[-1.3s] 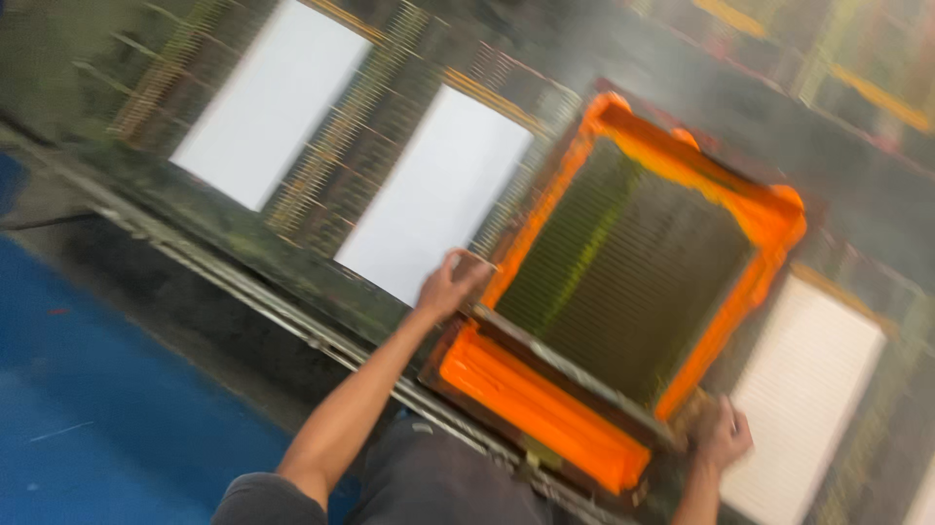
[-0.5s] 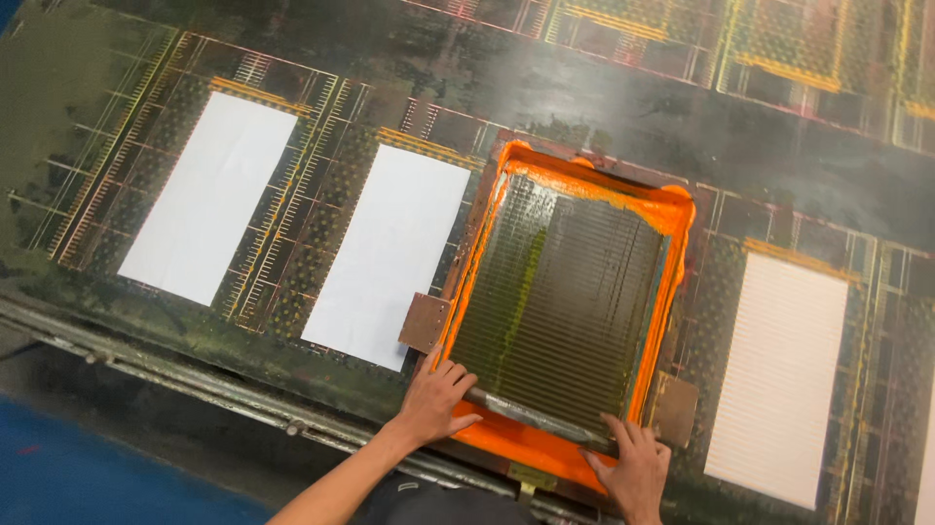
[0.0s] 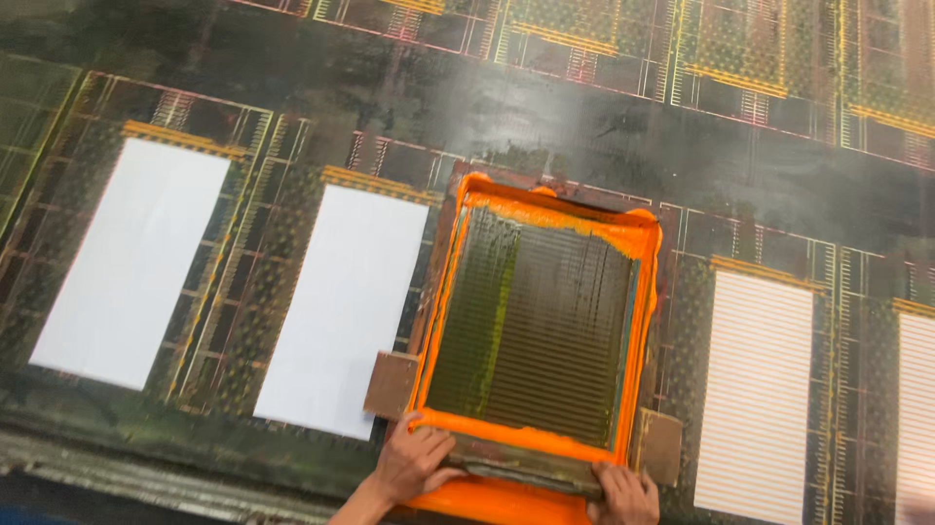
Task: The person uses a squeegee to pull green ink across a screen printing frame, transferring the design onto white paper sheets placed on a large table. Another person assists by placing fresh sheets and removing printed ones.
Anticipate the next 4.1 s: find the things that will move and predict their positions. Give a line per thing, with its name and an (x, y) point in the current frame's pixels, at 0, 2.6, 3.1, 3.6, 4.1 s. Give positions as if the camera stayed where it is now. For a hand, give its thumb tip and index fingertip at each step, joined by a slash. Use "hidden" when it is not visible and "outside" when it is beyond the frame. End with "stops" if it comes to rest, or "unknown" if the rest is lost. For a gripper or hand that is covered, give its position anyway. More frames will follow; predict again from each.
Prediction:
orange-inked screen printing frame: (536, 350) (467, 330) (505, 338) stops
long wooden squeegee: (523, 468) (457, 419) (488, 424) (479, 491) (531, 223)
left hand: (467, 470)/(455, 445) (339, 349)/(330, 337) (418, 419)/(410, 384) (407, 488)/(408, 462) (469, 216)/(458, 208)
right hand: (592, 506)/(594, 466) (607, 396)/(614, 409) (558, 429)/(578, 411) outside/(575, 503) (615, 253)/(613, 235)

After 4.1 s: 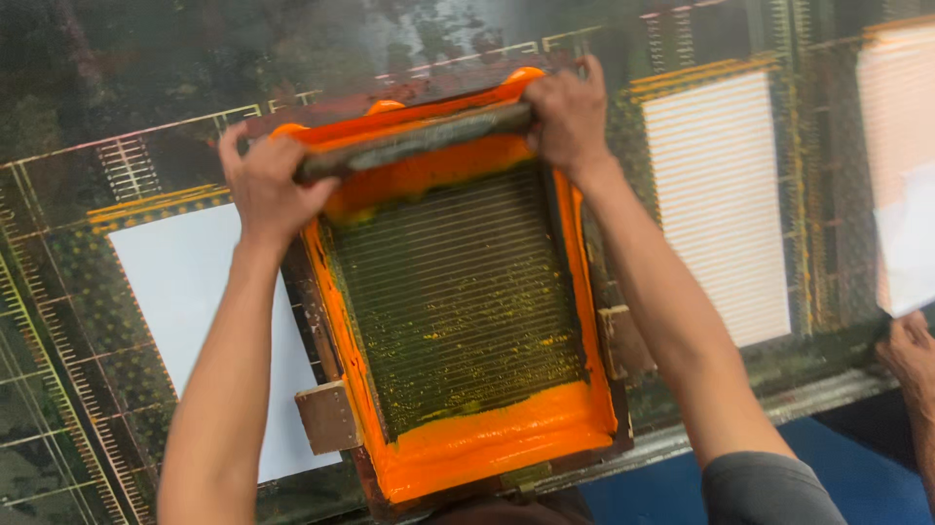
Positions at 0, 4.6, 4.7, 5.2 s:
orange-inked screen printing frame: (453, 299) (356, 321) (358, 318) (361, 315)
long wooden squeegee: (416, 140) (372, 357) stops
left hand: (333, 171)/(311, 169) (197, 339)/(214, 360) stops
right hand: (539, 126)/(527, 105) (489, 305)/(516, 331) (490, 300)/(517, 326) (488, 306)/(509, 326)

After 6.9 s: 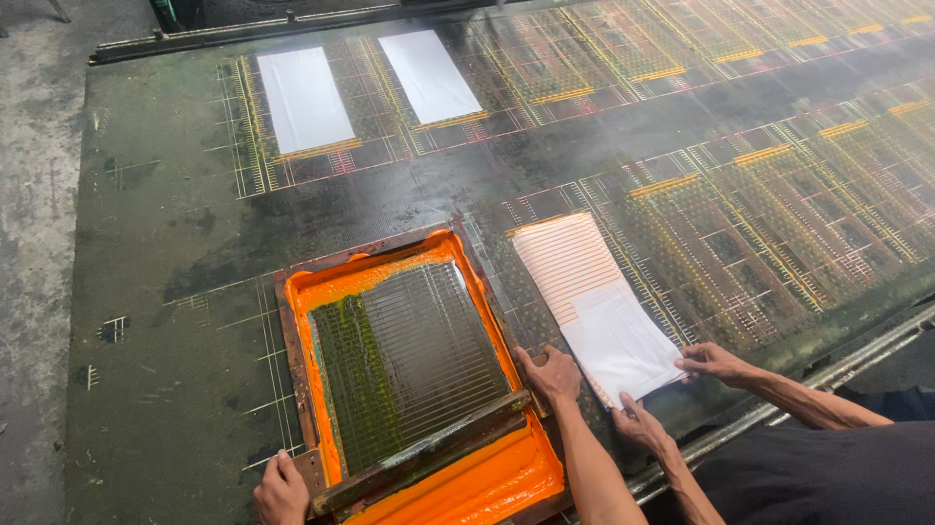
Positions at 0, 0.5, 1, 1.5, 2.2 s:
long wooden squeegee: (424, 454) (424, 454) (424, 454) (424, 454) (441, 467)
left hand: (282, 450)/(292, 467) (283, 450)/(291, 463) (285, 448)/(294, 467) (283, 445)/(292, 468) (401, 523)/(376, 498)
right hand: (519, 348)/(537, 358) (518, 349)/(542, 350) (518, 350)/(542, 351) (518, 350)/(537, 357) (504, 474)/(505, 434)

